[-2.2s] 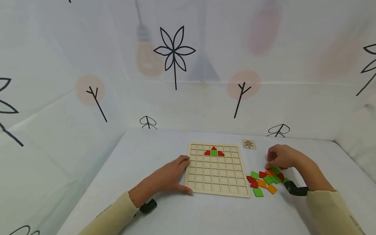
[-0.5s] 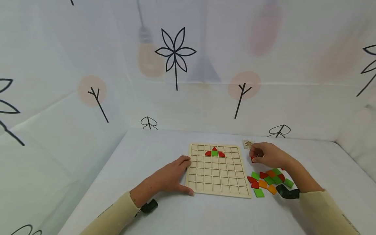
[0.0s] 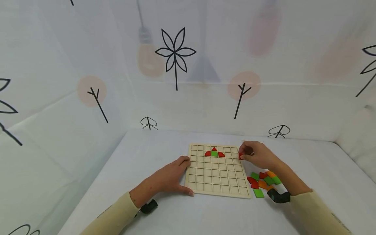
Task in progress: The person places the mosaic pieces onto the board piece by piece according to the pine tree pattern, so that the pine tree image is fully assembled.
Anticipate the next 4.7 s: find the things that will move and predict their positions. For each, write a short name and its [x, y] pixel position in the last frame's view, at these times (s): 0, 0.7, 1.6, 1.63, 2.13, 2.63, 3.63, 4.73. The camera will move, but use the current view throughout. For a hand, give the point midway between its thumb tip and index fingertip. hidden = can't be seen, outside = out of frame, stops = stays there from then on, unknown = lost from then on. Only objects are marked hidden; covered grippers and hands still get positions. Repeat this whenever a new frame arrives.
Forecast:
red quarter-circle mosaic piece: [241, 156] [230, 160] stops
red quarter-circle mosaic piece: [251, 180] [251, 180] [251, 180] [251, 180] [251, 180] [250, 180] [249, 175] [224, 158]
right hand: [246, 156] [235, 159] [238, 160] [239, 161] [256, 174] [257, 181] [256, 179] [231, 158]

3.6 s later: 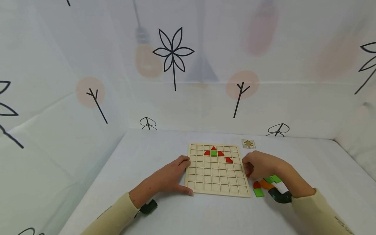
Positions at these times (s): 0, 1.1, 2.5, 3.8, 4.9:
red quarter-circle mosaic piece: [248, 174] [223, 157] [200, 158] stops
right hand: [255, 178] [230, 157] [206, 156] [204, 159] [209, 156]

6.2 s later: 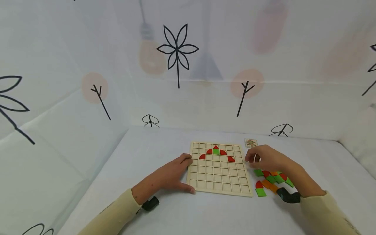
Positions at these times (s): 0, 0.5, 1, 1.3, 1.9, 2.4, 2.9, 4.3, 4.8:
green square mosaic piece: [258, 172] [258, 172] [258, 172] [257, 171] [251, 167] [238, 160] [222, 156] [209, 156] [210, 157]
right hand: [253, 166] [262, 175] [262, 175] [262, 175] [254, 168] [242, 160] [226, 156] [215, 156] [220, 157]

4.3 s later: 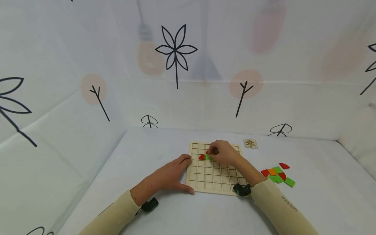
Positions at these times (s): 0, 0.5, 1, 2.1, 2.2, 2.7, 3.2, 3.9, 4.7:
green square mosaic piece: [260, 193] [260, 193] [260, 193] [260, 193] [260, 193] [260, 193] [260, 191] [260, 194] [246, 185]
right hand: [214, 157] [219, 157] [228, 158] [253, 174] [255, 177] [262, 192] [263, 195] [264, 198] [251, 188]

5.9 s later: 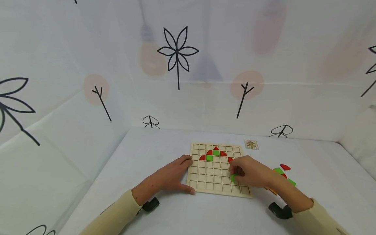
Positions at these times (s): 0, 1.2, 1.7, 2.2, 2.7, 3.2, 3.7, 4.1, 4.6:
green square mosaic piece: [233, 178] [224, 158] stops
right hand: [238, 178] [229, 157] [230, 158] [236, 157] [247, 162] [261, 169] [275, 172] stops

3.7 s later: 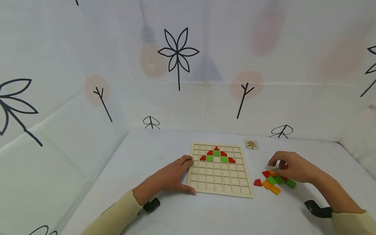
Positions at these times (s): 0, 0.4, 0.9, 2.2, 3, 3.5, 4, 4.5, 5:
orange square mosaic piece: [273, 173] [272, 173] [272, 173] [256, 165] [234, 161] [221, 158] [217, 158] stops
right hand: [275, 172] [277, 174] [277, 174] [261, 166] [238, 160] [226, 157] [223, 157] stops

